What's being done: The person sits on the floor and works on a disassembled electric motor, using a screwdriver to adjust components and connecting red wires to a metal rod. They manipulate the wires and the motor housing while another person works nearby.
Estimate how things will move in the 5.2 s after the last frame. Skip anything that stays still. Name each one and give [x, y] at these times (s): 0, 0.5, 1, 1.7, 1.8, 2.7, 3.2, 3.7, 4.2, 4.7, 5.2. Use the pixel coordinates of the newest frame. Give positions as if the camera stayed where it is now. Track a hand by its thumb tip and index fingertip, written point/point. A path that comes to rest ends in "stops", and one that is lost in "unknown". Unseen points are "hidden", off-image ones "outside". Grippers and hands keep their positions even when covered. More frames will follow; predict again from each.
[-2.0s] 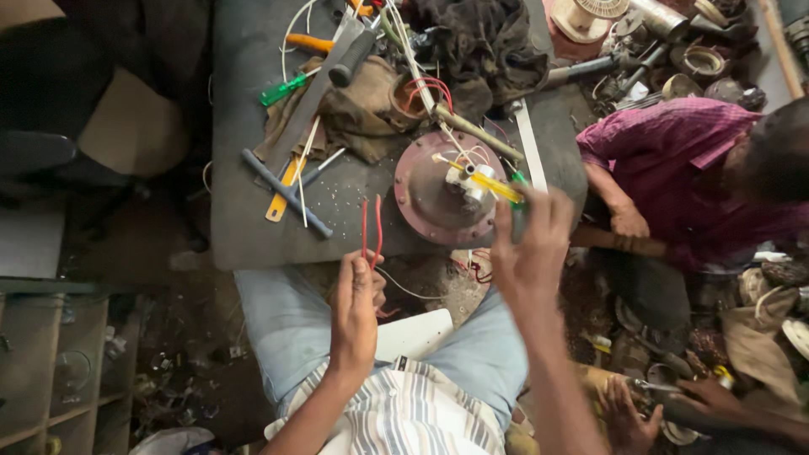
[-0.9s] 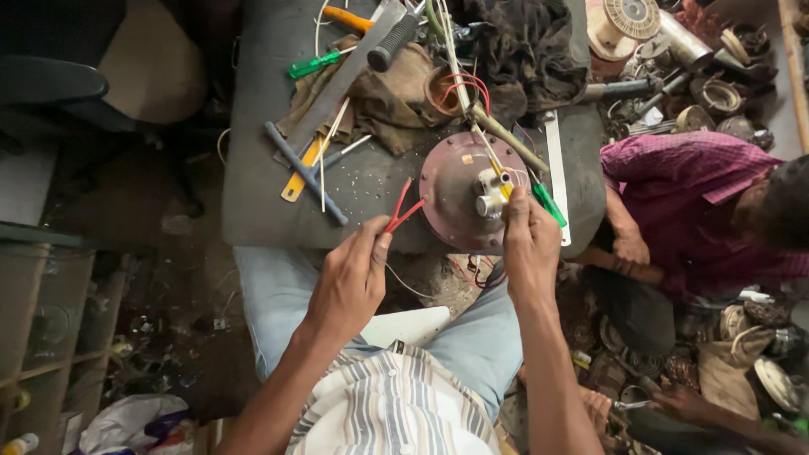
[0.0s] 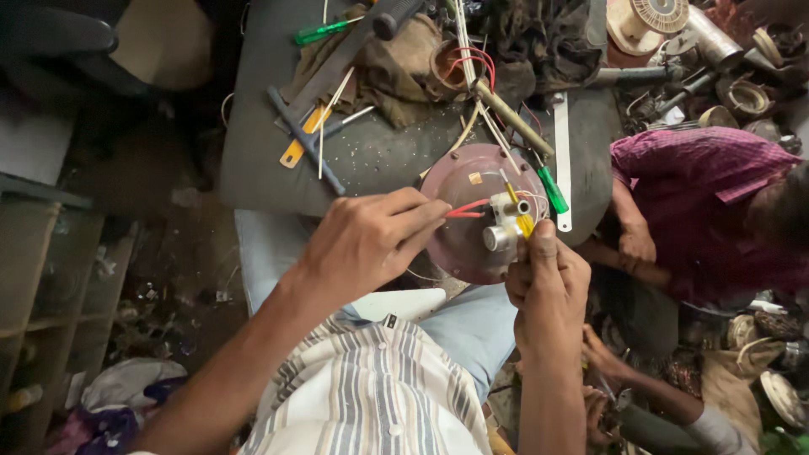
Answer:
round maroon fan motor: [482, 212] [483, 224] [480, 227] [474, 227] [473, 227] [466, 228] [464, 229] [466, 228] [467, 228] [469, 229] [476, 233]
yellow tester screwdriver: [521, 212] [522, 223] [515, 225] [502, 222] [500, 222] [491, 223] [488, 223] [490, 224] [495, 225] [497, 226] [513, 228]
pair of red test leads: [464, 211] [469, 220] [464, 219] [455, 216] [454, 217] [444, 223] [443, 224] [446, 223] [449, 224] [450, 225] [375, 171]
left hand: [435, 227]/[440, 207] [438, 232]/[449, 211] [440, 231]/[448, 213] [438, 231]/[442, 215] [434, 231]/[440, 214] [426, 238]/[429, 222] [424, 239]/[429, 222] [426, 240]/[431, 221] [424, 241]/[436, 222] [427, 242]/[438, 224] [371, 194]/[368, 194]
right hand: [551, 227]/[524, 260] [553, 236]/[527, 270] [544, 236]/[521, 271] [529, 231]/[510, 265] [530, 231]/[508, 264] [520, 232]/[502, 267] [520, 232]/[502, 269] [520, 234]/[500, 270] [524, 235]/[503, 271] [526, 235]/[504, 270] [545, 239]/[520, 272]

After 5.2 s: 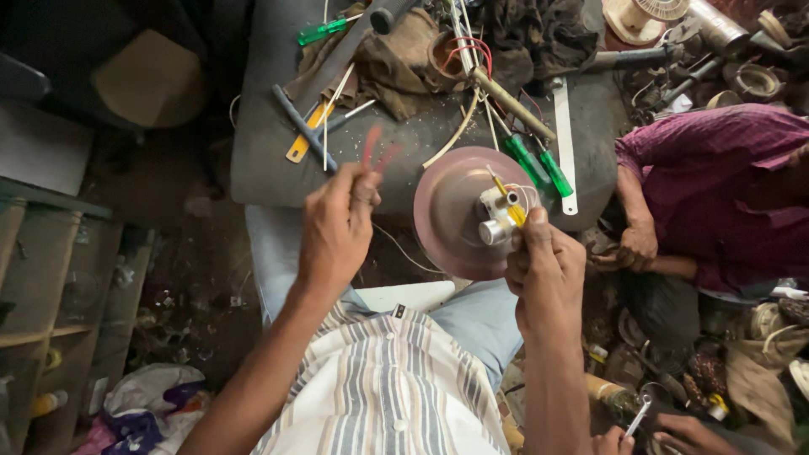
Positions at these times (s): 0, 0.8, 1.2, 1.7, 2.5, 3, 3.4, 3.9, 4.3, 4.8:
round maroon fan motor: [475, 212] [453, 235] [441, 242] [457, 172] [470, 160] stops
yellow tester screwdriver: [511, 205] [494, 227] [473, 235] [478, 161] [488, 181] [549, 271] [514, 248] [507, 254] [525, 269] [571, 303]
pair of red test leads: [375, 157] [365, 177] [361, 191] [374, 178] [375, 187] [407, 206] [419, 216] [470, 268] [506, 288] [433, 299]
left hand: [372, 178]/[370, 181] [377, 187]/[393, 189] [371, 201]/[386, 192] [375, 193]/[393, 182] [381, 200]/[401, 195] [413, 221]/[420, 239] [420, 239]/[418, 255] [453, 280]/[447, 275] [466, 294]/[488, 283] [413, 290]/[424, 290]
right hand: [542, 213]/[519, 247] [525, 233]/[506, 268] [496, 239]/[474, 256] [501, 171]/[479, 201] [486, 198]/[486, 212] [547, 256]/[532, 259] [513, 248]/[509, 246] [508, 246]/[504, 244] [513, 275]/[507, 269] [560, 286]/[550, 281]

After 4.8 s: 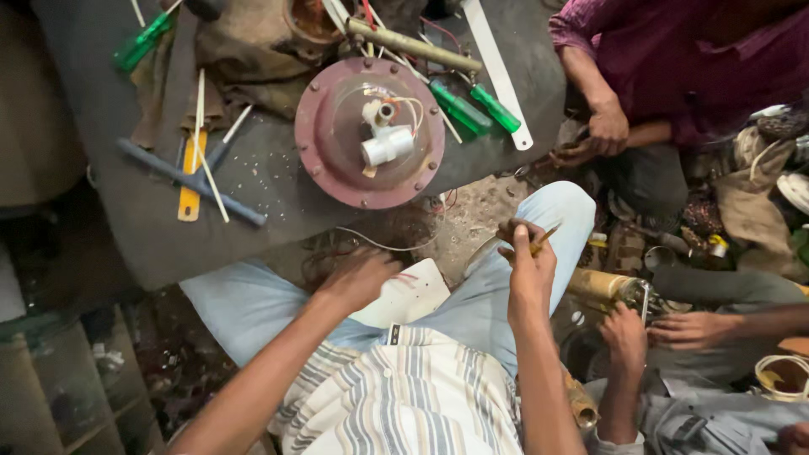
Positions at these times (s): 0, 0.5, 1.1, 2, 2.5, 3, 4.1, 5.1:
yellow tester screwdriver: [540, 241] [527, 224] [501, 175] [496, 210] [496, 204] [473, 222] [290, 406] outside
left hand: [379, 277]/[392, 272] [345, 265]/[350, 252] [232, 277]/[237, 215] outside outside [331, 155]/[338, 120] outside outside
right hand: [522, 229]/[514, 222] [510, 201]/[503, 203] [473, 139]/[466, 140] [476, 182]/[471, 174] [475, 176]/[470, 163] [443, 190]/[432, 175] [233, 438]/[175, 393] [179, 433]/[164, 442]

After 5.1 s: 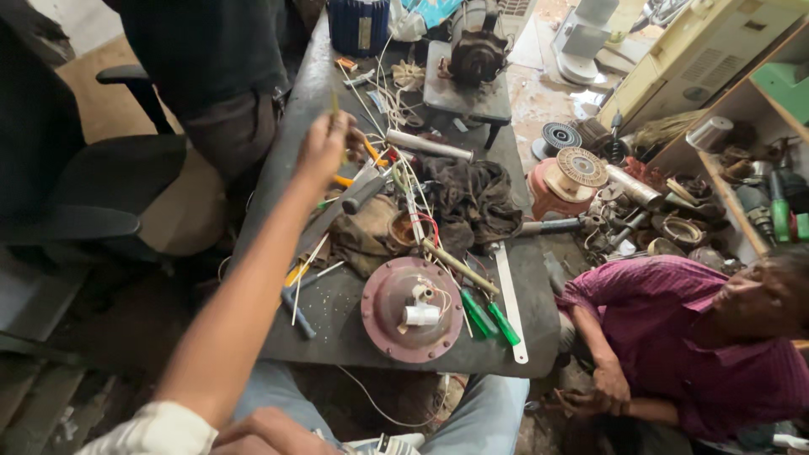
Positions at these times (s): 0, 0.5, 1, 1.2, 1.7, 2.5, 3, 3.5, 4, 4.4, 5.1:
yellow tester screwdriver: [335, 114] [271, 126] [222, 153] [244, 162] [278, 164] [348, 150] [332, 225] [396, 364] [486, 330] [476, 342] [484, 346]
left hand: [342, 115]/[354, 126] [280, 131]/[288, 140] [228, 137]/[239, 143] [249, 156]/[259, 161] [288, 164]/[291, 170] [349, 161]/[341, 159] [342, 233]/[345, 223] [396, 355]/[401, 329] [398, 336]/[395, 292] [429, 340]/[416, 284] [403, 307]/[400, 274]
right hand: [243, 444]/outside [236, 433]/[244, 408] outside outside outside/[282, 444] outside [296, 391]/[298, 341] [406, 357]/[410, 346] [479, 347]/[492, 327] [470, 352]/[483, 335] [478, 360]/[491, 340]

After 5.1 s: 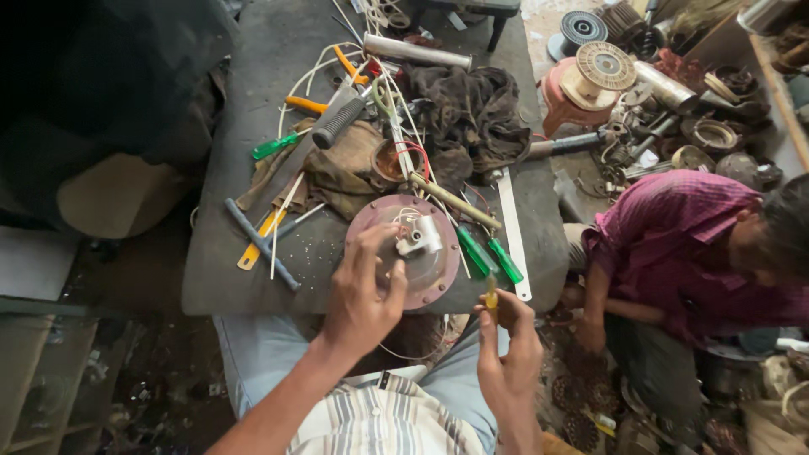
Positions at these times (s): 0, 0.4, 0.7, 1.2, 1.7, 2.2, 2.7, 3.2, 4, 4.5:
yellow tester screwdriver: [492, 298] [506, 318] [499, 274] [470, 208] [537, 136] [560, 104] [591, 87] [470, 203] [419, 305] [421, 296]
metal rod with red wires: [456, 202] [456, 202] [455, 205] [459, 191] [497, 128] [530, 56] [562, 21] [453, 162] [395, 197] [398, 230]
left hand: [398, 265]/[392, 228] [365, 261]/[373, 239] [379, 248]/[378, 219] [292, 324]/[287, 299] [343, 289]/[348, 270] [321, 315]/[327, 301] [355, 280]/[363, 266] [305, 175]/[310, 148] [379, 270]/[370, 250] [348, 295]/[344, 273]
right hand: [485, 313]/[500, 291] [481, 315]/[502, 300] [480, 247]/[488, 230] [464, 207]/[465, 188] [491, 141]/[482, 131] [515, 93]/[514, 82] [528, 69]/[528, 55] [474, 186]/[422, 154] [395, 276]/[403, 267] [387, 285]/[382, 291]

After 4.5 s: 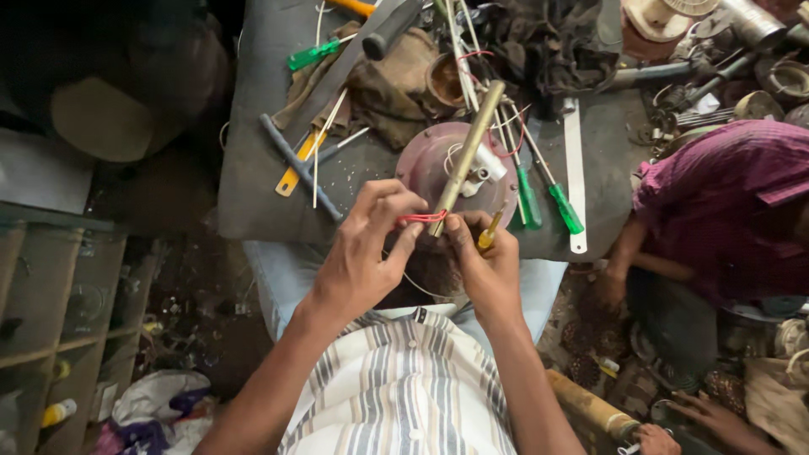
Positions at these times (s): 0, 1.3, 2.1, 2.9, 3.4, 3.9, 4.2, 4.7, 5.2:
yellow tester screwdriver: [489, 234] [471, 252] [479, 256] [473, 261] [468, 271] [468, 261] [469, 259] [465, 262] [472, 266]
left hand: [419, 228]/[418, 202] [414, 233]/[413, 225] [416, 232]/[415, 223] [412, 232]/[413, 223] [415, 228]/[415, 224] [414, 223]/[412, 221] [412, 227]/[414, 219] stops
right hand: [452, 219]/[444, 225] [441, 253]/[449, 235] [447, 239]/[444, 239] [438, 249]/[443, 236] stops

